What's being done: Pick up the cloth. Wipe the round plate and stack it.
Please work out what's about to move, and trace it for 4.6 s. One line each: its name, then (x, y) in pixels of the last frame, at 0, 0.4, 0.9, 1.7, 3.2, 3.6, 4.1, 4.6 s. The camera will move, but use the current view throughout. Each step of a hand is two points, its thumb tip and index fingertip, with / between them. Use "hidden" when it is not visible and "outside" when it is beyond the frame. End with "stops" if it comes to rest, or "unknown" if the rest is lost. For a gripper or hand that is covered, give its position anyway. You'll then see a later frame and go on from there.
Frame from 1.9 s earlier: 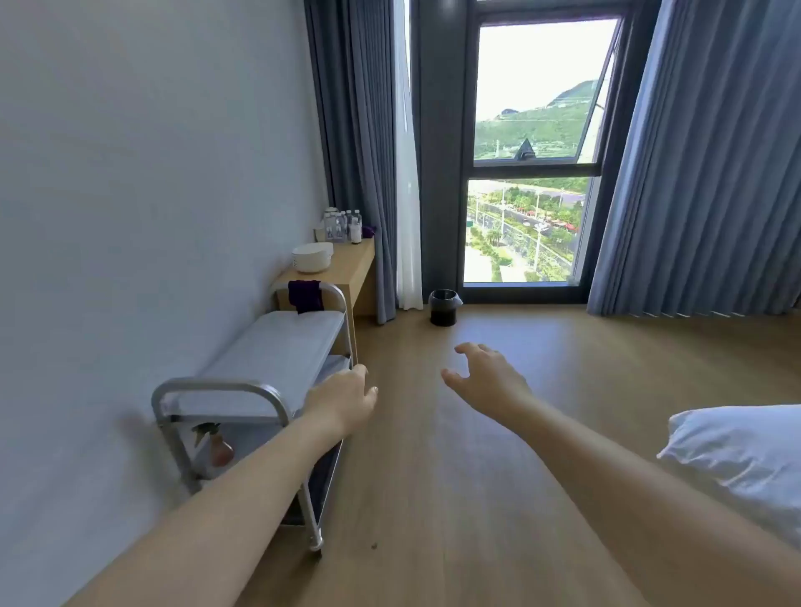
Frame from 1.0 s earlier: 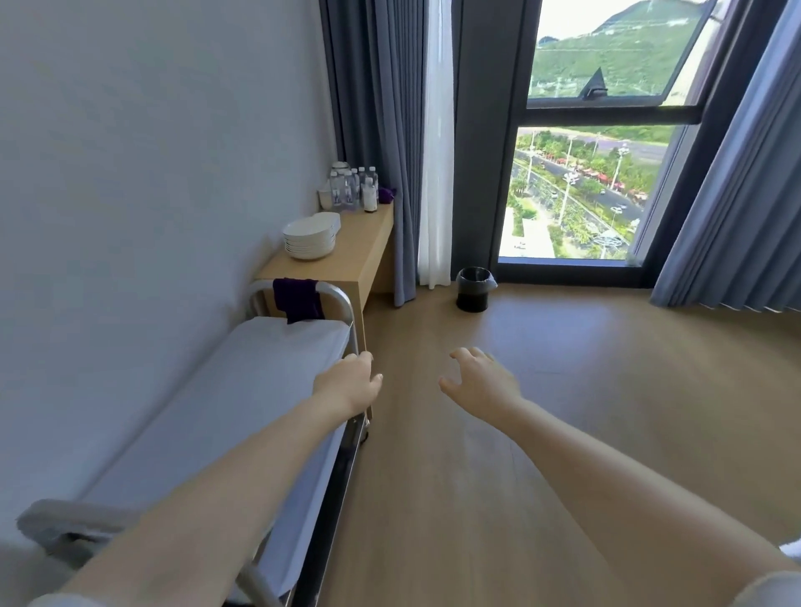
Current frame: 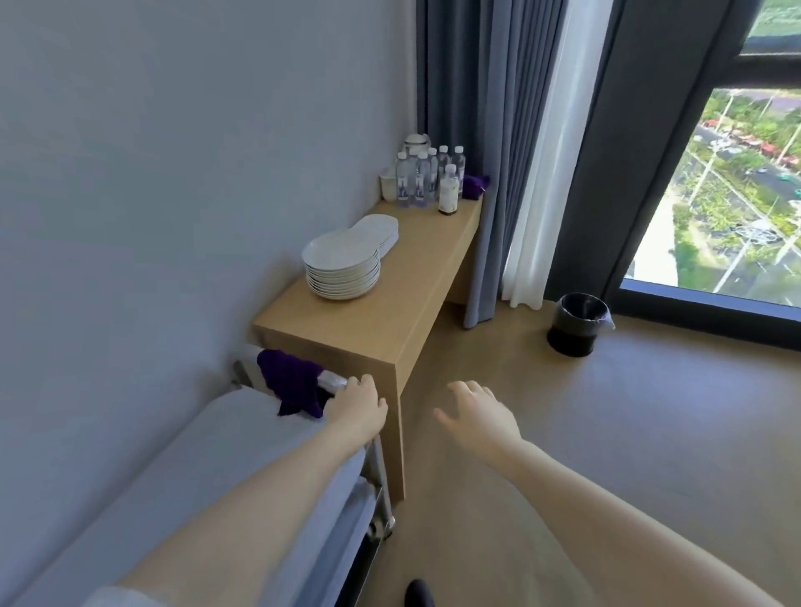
purple cloth: (293, 380) (293, 380) (298, 381) (307, 325) (387, 249) (384, 253) (383, 246) (371, 222)
left hand: (379, 392)/(369, 386) (318, 333)/(306, 331) (289, 356)/(260, 359) (281, 292)/(287, 293) (336, 268)/(327, 273) (335, 263)/(325, 268) (328, 257)/(327, 252) (328, 257)/(324, 253)
right hand: (436, 402)/(448, 380) (368, 330)/(375, 317) (302, 359)/(302, 363) (315, 290)/(313, 290) (368, 220)/(370, 224) (365, 226)/(368, 229) (366, 218)/(367, 221) (358, 193)/(357, 194)

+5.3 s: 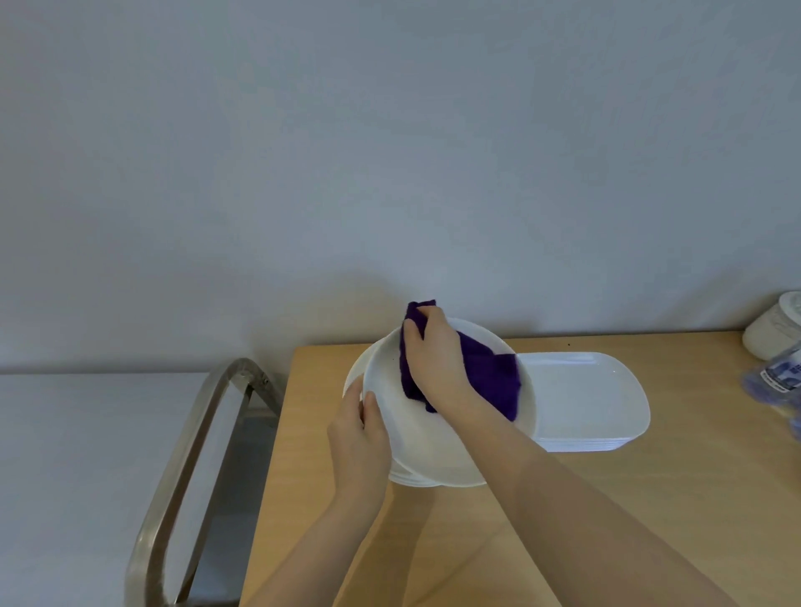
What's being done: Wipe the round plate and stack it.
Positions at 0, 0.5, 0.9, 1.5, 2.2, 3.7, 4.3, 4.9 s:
purple cloth: (482, 372) (475, 389) (468, 405) (528, 369) (440, 392) (449, 378) (460, 381) (447, 377)
round white plate: (448, 403) (437, 398) (444, 397) (443, 393) (423, 394) (429, 412) (447, 396) (446, 393)
left hand: (364, 395)/(383, 383) (360, 401)/(379, 388) (360, 404)/(374, 388) (365, 392)/(382, 372) (338, 397)/(350, 381) (352, 362)/(368, 383) (386, 413)/(390, 367) (370, 378)/(395, 371)
right hand: (414, 318)/(410, 323) (389, 418)/(381, 401) (426, 468)/(405, 456) (457, 358)/(456, 340) (372, 466)/(361, 424) (460, 364)/(470, 360) (475, 341)/(489, 330) (380, 382)/(358, 351)

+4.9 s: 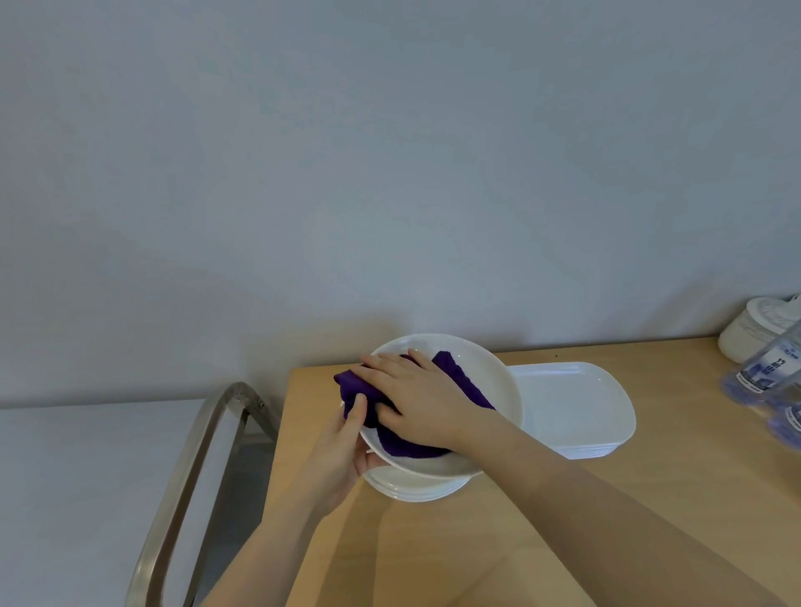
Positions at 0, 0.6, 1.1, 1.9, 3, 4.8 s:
purple cloth: (441, 390) (428, 435) (449, 463) (623, 569) (551, 586) hidden
round white plate: (441, 405) (411, 395) (417, 425) (566, 543) (554, 569) (548, 548)
stack of rectangular white plates: (573, 408) (573, 408) (573, 408) (573, 408) (573, 408) (630, 374)
left hand: (367, 394)/(390, 387) (358, 419)/(365, 396) (368, 468)/(360, 425) (539, 598)/(490, 504) (522, 579)/(509, 554) (598, 398)/(565, 395)
right hand: (377, 398)/(354, 369) (404, 442)/(411, 423) (444, 426)/(487, 367) (615, 494)/(619, 457) (532, 579)/(540, 530) (679, 394)/(678, 388)

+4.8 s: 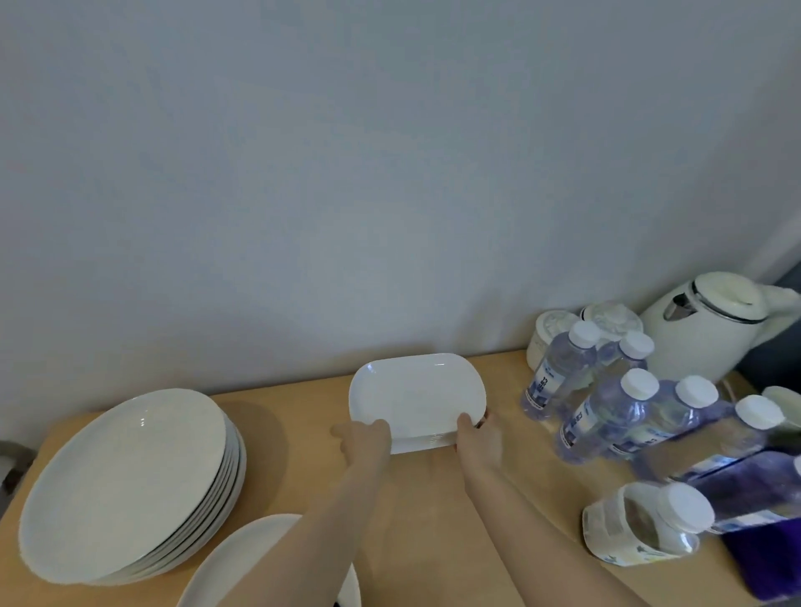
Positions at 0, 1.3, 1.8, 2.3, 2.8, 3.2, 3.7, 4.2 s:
purple cloth: hidden outside outside outside outside outside (215, 568) (310, 578)
round white plate: (257, 566) (257, 566) (257, 566) (257, 566) (257, 566) outside (289, 569) (295, 571)
round white plate: (123, 482) (123, 482) (139, 472) (116, 440) (111, 436) stops
stack of round white plates: (138, 491) (138, 491) (142, 488) (114, 457) (108, 460) stops
stack of rectangular white plates: (417, 400) (446, 386) stops
left hand: (376, 431)/(352, 429) outside/(114, 599) (84, 540)/(77, 522) (62, 493)/(62, 482) (155, 571)/(160, 568) (189, 604)/(208, 595) (213, 550)/(232, 548) (215, 574)/(239, 556)
right hand: (463, 419)/(471, 410) (214, 558)/(252, 503) (164, 518)/(218, 480) (115, 483)/(187, 448) (222, 541)/(239, 510) outside/(277, 579) (250, 551)/(246, 501) outside/(317, 584)

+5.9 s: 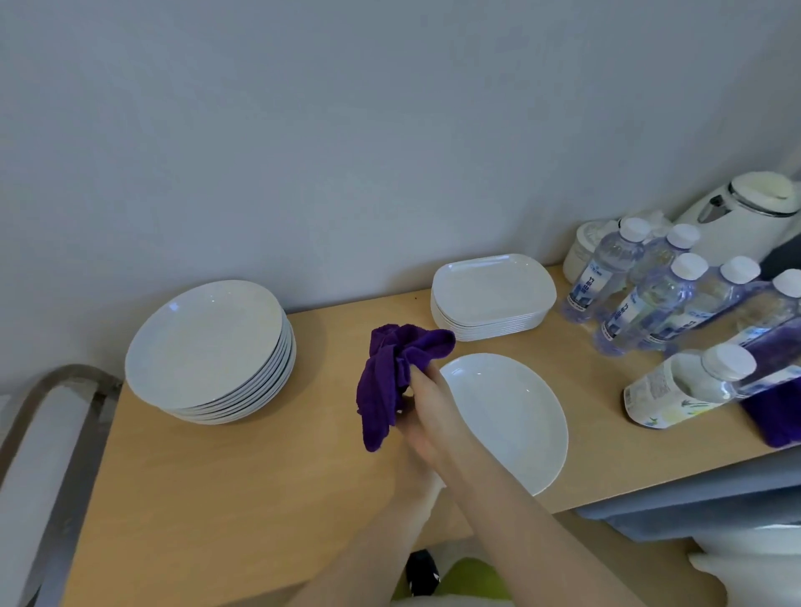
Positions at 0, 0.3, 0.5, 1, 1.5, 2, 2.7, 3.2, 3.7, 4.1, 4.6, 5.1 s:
purple cloth: (390, 373) (347, 381) (251, 406) (10, 449) outside outside outside outside outside outside outside outside
round white plate: (204, 344) (204, 344) (204, 344) (204, 344) (202, 344) (198, 341) (186, 362) (196, 386) (182, 378) (203, 378) (182, 374) (161, 370)
right hand: (389, 362)/(386, 348) (376, 361)/(373, 349) (346, 368)/(341, 357) (321, 384)/(305, 384) (302, 378)/(297, 381) (308, 362)/(297, 359) (301, 296)/(281, 303) (199, 362)/(196, 345) (237, 399)/(230, 397) (182, 341)/(179, 304) (151, 310)/(121, 291) (216, 387)/(173, 387)

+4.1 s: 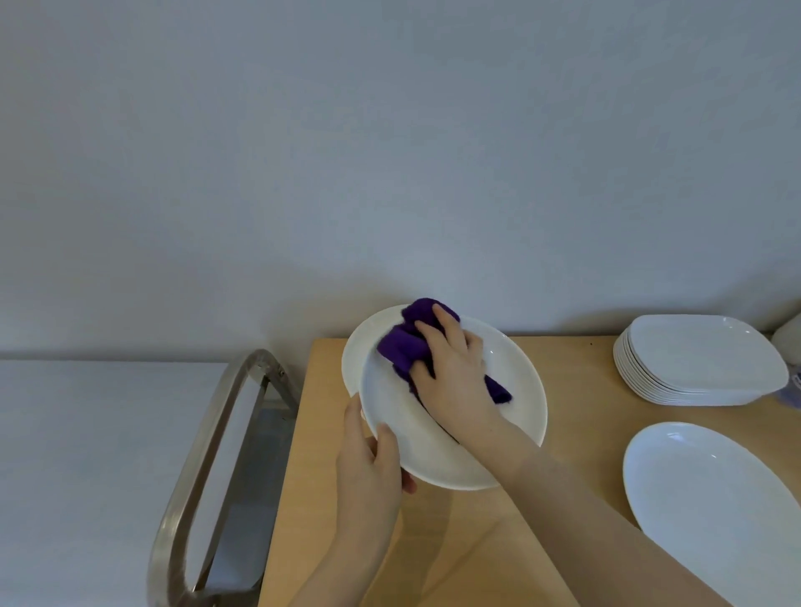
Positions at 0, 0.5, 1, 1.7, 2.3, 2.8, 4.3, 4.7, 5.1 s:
purple cloth: (416, 344) (411, 366) (401, 391) (443, 392) (390, 359) (461, 359) (479, 385) (473, 382) (466, 384)
round white plate: (453, 402) (425, 392) (412, 384) (397, 399) (436, 402) (426, 415) (422, 372) (438, 398) (429, 398)
left hand: (382, 422)/(387, 386) (361, 424)/(362, 388) (354, 422)/(346, 386) (341, 438)/(331, 396) (363, 430)/(373, 399) (345, 429)/(351, 393) (376, 422)/(377, 379) (369, 352)/(384, 353) (364, 425)/(384, 372)
right hand: (418, 357)/(413, 319) (438, 330)/(423, 308) (472, 414)/(423, 404) (439, 426)/(439, 398) (392, 350)/(386, 325) (463, 287)/(461, 283) (482, 338)/(488, 334) (470, 345)/(468, 339) (477, 348)/(480, 334)

